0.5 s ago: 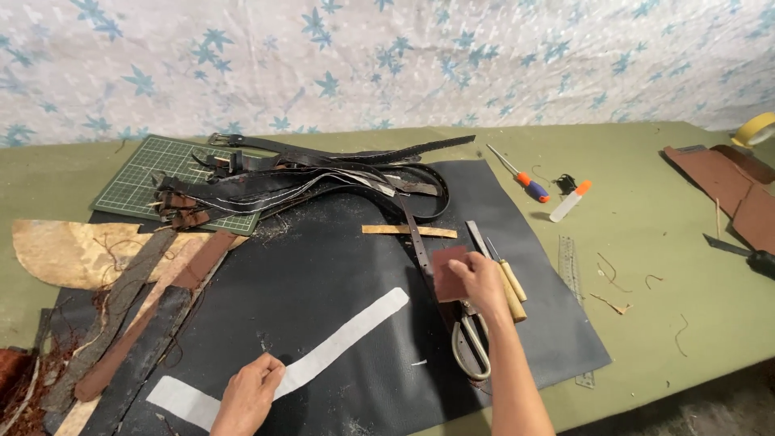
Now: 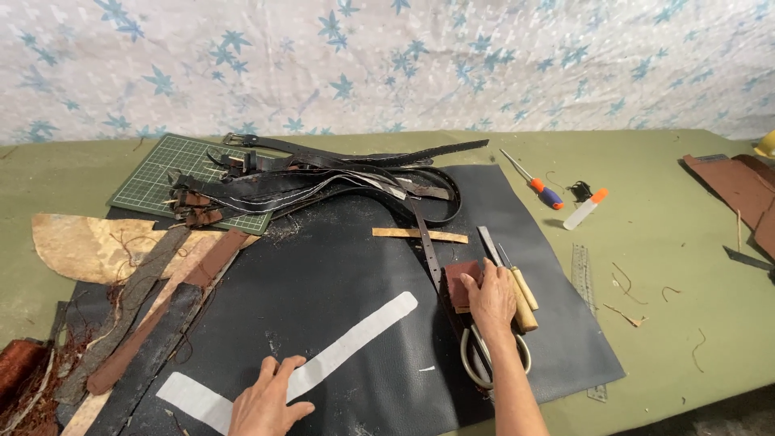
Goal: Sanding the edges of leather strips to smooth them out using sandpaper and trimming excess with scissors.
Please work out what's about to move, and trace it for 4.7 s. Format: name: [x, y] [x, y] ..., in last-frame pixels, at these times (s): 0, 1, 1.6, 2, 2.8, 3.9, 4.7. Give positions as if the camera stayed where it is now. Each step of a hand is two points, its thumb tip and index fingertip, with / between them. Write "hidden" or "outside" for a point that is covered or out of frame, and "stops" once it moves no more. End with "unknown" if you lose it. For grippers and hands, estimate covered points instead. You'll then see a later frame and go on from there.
reddish-brown sandpaper block: [463, 285] [470, 292] [470, 292] [470, 292] [513, 264] [480, 257] [479, 261]
black leather strip with white backing: [303, 378] [332, 364] [362, 330] [336, 306] [337, 305] stops
dark leather belt with punched holes: [425, 240] [425, 240] [425, 240] [425, 240] [425, 240] [431, 257] [446, 217]
left hand: [311, 405]/[303, 363] [310, 369]/[330, 345] [376, 344]/[368, 346] [351, 308]/[356, 302] [353, 305]/[362, 304] stops
right hand: [464, 275]/[487, 260] [374, 344]/[372, 339] [361, 238]/[361, 221] [387, 291]/[386, 285] [494, 269]/[528, 256] [431, 282]/[439, 276] [463, 220]/[455, 202]

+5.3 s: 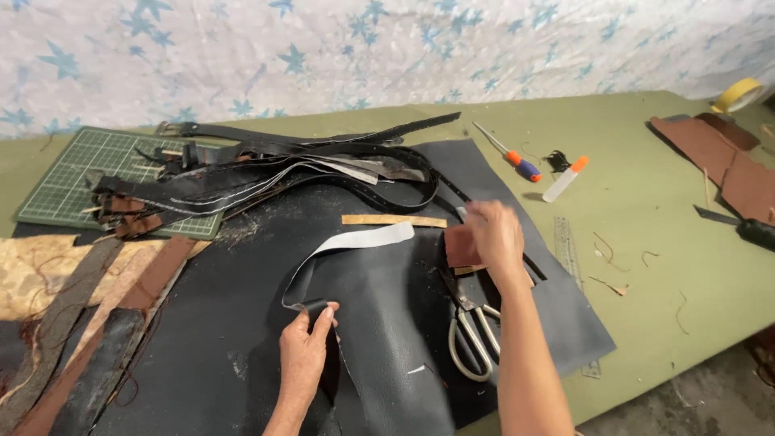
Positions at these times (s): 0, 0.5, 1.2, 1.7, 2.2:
flat-bladed tool with wooden handle: [497, 272] [496, 271] [474, 277] stops
small awl with wooden handle: [514, 267] [514, 267] [514, 267] [520, 259] [489, 309]
right hand: [475, 217]/[465, 211] [504, 324]/[520, 303] [514, 328]/[513, 324] [515, 270]/[525, 262] [462, 325]/[463, 322]

